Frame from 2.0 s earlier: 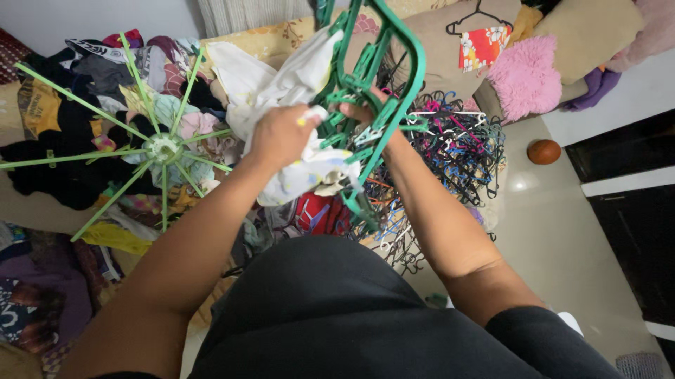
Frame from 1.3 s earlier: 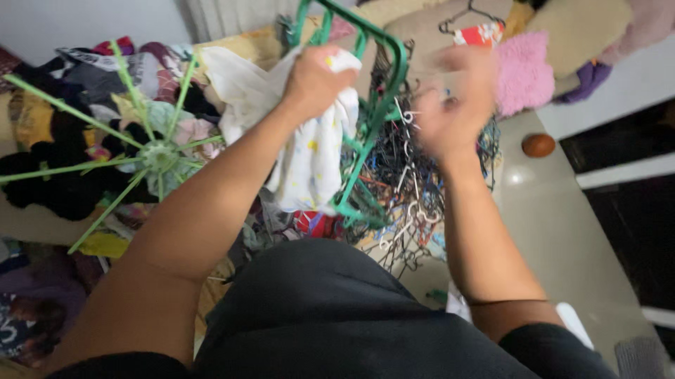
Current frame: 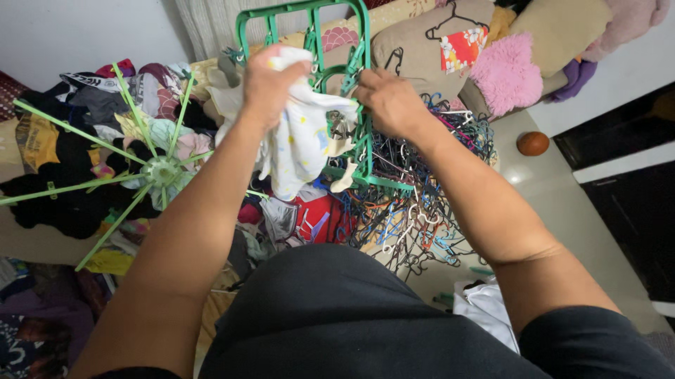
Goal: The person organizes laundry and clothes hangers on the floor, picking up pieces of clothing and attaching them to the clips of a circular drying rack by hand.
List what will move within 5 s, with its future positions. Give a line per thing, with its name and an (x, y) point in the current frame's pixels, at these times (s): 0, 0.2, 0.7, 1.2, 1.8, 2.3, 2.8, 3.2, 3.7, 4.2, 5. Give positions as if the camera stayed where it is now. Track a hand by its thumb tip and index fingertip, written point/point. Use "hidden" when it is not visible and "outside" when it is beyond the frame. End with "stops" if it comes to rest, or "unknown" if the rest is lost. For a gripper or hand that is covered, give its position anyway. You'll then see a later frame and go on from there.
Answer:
green rectangular clip hanger: (332, 89) (347, 96) (345, 126) (349, 118) (358, 121) (357, 117) (360, 130) (343, 143) (339, 144) (330, 147) (329, 131)
bundle of white clothes with yellow print: (290, 126) (284, 130) (288, 142) (281, 144) (257, 131) (272, 138) (279, 136) (267, 141) (262, 131) (261, 131) (240, 126)
left hand: (302, 61)/(296, 51) (264, 63)/(278, 62) (304, 77)/(309, 89) (295, 72)/(301, 74) (300, 167)/(285, 135) (328, 185)/(333, 167) (327, 153)/(325, 139) (313, 127)/(307, 118) (307, 120)/(298, 110) (262, 76)/(247, 70) (280, 135)/(280, 90)
right hand: (373, 107)/(359, 95) (381, 114)/(373, 98) (339, 132)/(331, 114) (309, 141)/(314, 133) (340, 125)/(339, 123) (340, 118)/(338, 113) (352, 118)/(348, 111) (331, 150)/(333, 126) (328, 150)/(328, 121) (311, 157)/(324, 145) (310, 217)/(311, 206)

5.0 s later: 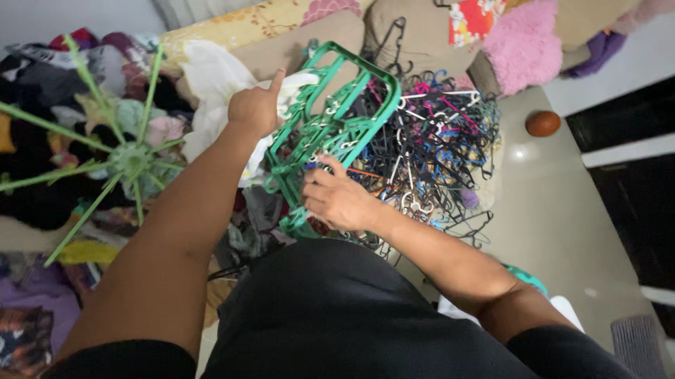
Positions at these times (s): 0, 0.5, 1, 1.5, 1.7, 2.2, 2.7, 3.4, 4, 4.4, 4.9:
green rectangular clip hanger: (332, 126) (343, 149) (339, 146) (334, 148) (333, 152) (329, 154) (334, 159) (326, 203) (378, 163) (392, 149) (381, 151)
bundle of white clothes with yellow print: (234, 116) (253, 127) (254, 128) (252, 134) (257, 131) (248, 138) (242, 141) (200, 157) (250, 166) (274, 178) (270, 170)
left hand: (278, 126)/(277, 76) (302, 105)/(302, 105) (300, 99)/(302, 104) (300, 97)/(298, 97) (302, 96)/(290, 96) (286, 98)/(279, 89) (260, 102)/(261, 92) (174, 109)/(174, 97) (314, 170)/(309, 124) (324, 147)/(322, 130) (316, 142)/(313, 133)
right hand: (312, 218)/(313, 207) (329, 229)/(329, 209) (334, 86)/(325, 73) (301, 68)/(286, 52) (298, 78)/(291, 64) (307, 92)/(295, 72) (334, 118)/(313, 94) (330, 200)/(337, 189) (353, 177)/(363, 172) (370, 163)/(372, 158) (344, 139)/(323, 122)

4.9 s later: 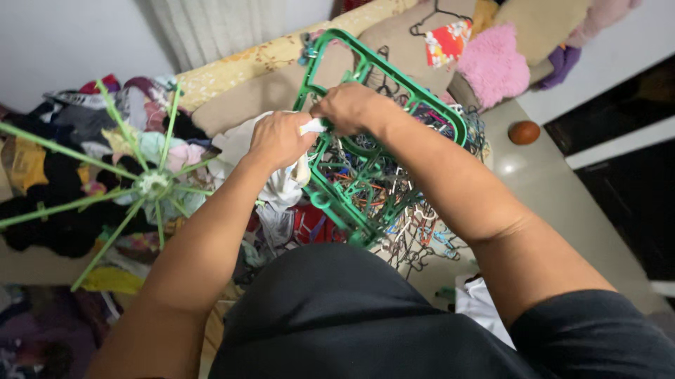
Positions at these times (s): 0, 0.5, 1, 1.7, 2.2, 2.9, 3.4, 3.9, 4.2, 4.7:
green rectangular clip hanger: (374, 142) (370, 142) (369, 142) (368, 142) (365, 149) (355, 151) (364, 147) (368, 156) (348, 157) (332, 177)
bundle of white clothes with yellow print: (272, 163) (264, 160) (264, 165) (260, 173) (255, 171) (227, 174) (220, 175) (245, 149) (252, 149) (244, 149)
left hand: (314, 135)/(310, 128) (310, 140)/(303, 132) (308, 144)/(304, 139) (285, 152)/(276, 137) (272, 135)/(259, 132) (224, 140)/(207, 143) (228, 133)/(218, 122) (290, 124)/(293, 117) (274, 96)/(261, 84) (251, 88)/(247, 82)
right hand: (339, 132)/(319, 119) (334, 134)/(317, 121) (331, 150)/(321, 131) (331, 139)/(312, 127) (337, 164)/(321, 141) (310, 171)/(320, 156) (322, 181)/(310, 162) (326, 194)/(321, 186) (331, 183)/(313, 170) (274, 120)/(280, 93)

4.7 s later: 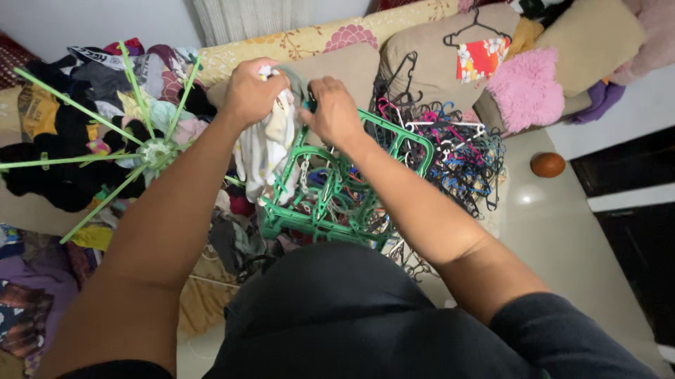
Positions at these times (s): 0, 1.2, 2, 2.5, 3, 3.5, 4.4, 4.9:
green rectangular clip hanger: (346, 179) (343, 245) stops
bundle of white clothes with yellow print: (267, 137) (260, 26) (327, 90) (566, 231) outside hidden outside outside
left hand: (285, 79)/(282, 72) outside (285, 88)/(307, 74) (487, 179)/(529, 197) outside outside outside outside
right hand: (301, 113)/(312, 89) (276, 55)/(259, 46) (306, 120)/(327, 75) (488, 234)/(546, 211) outside unknown

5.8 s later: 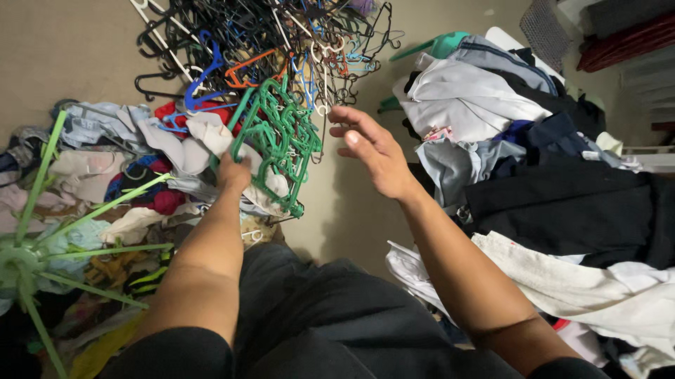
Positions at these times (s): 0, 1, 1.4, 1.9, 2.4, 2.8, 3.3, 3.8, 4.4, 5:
green rectangular clip hanger: (276, 139) (336, 108) (296, 83) (253, 107) (247, 144) (269, 164) (280, 162) (284, 184) (250, 134) (259, 138)
off-white socks: (216, 139) (220, 84) (209, 70) (168, 94) (148, 127) (176, 106) (169, 93) (174, 74) (153, 74) (125, 74)
left hand: (252, 157)/(235, 153) (254, 201)/(207, 153) (235, 175)/(196, 162) (181, 182)/(172, 172) (122, 166)/(147, 160) (191, 174)/(192, 151) (180, 169)/(176, 131) (194, 145)/(186, 109) (141, 112)/(135, 97) (99, 100)/(75, 82)
right hand: (350, 140)/(337, 115) (239, 146)/(206, 90) (214, 104)/(220, 120) (211, 132)/(196, 139) (217, 170)/(185, 139) (208, 170)/(200, 145) (235, 163)/(248, 153) (221, 197)/(230, 156) (202, 161)/(210, 136) (184, 159)/(216, 151)

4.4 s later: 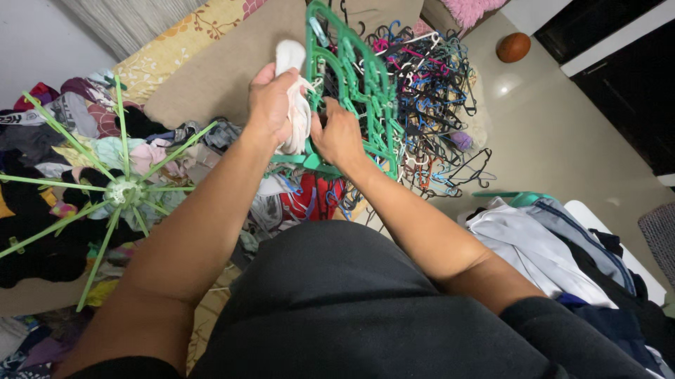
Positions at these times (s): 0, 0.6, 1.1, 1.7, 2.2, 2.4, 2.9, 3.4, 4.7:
green rectangular clip hanger: (350, 100) (356, 98) (339, 152) (371, 109) (411, 70) (401, 54) (349, 55) (403, 190) (403, 190)
off-white socks: (293, 100) (280, 91) (276, 123) (255, 162) (313, 103) (307, 94) (253, 109) (254, 74) outside
left hand: (299, 71)/(299, 65) (285, 55)/(280, 44) (304, 139)/(296, 112) (279, 120)/(257, 104) (328, 59)/(335, 49) (324, 45)/(327, 29) (274, 42)/(260, 37) (216, 2)/(220, 3) outside
right hand: (311, 114)/(323, 106) (304, 106)/(321, 113) (329, 92)/(333, 93) (388, 28)/(384, 10) unknown

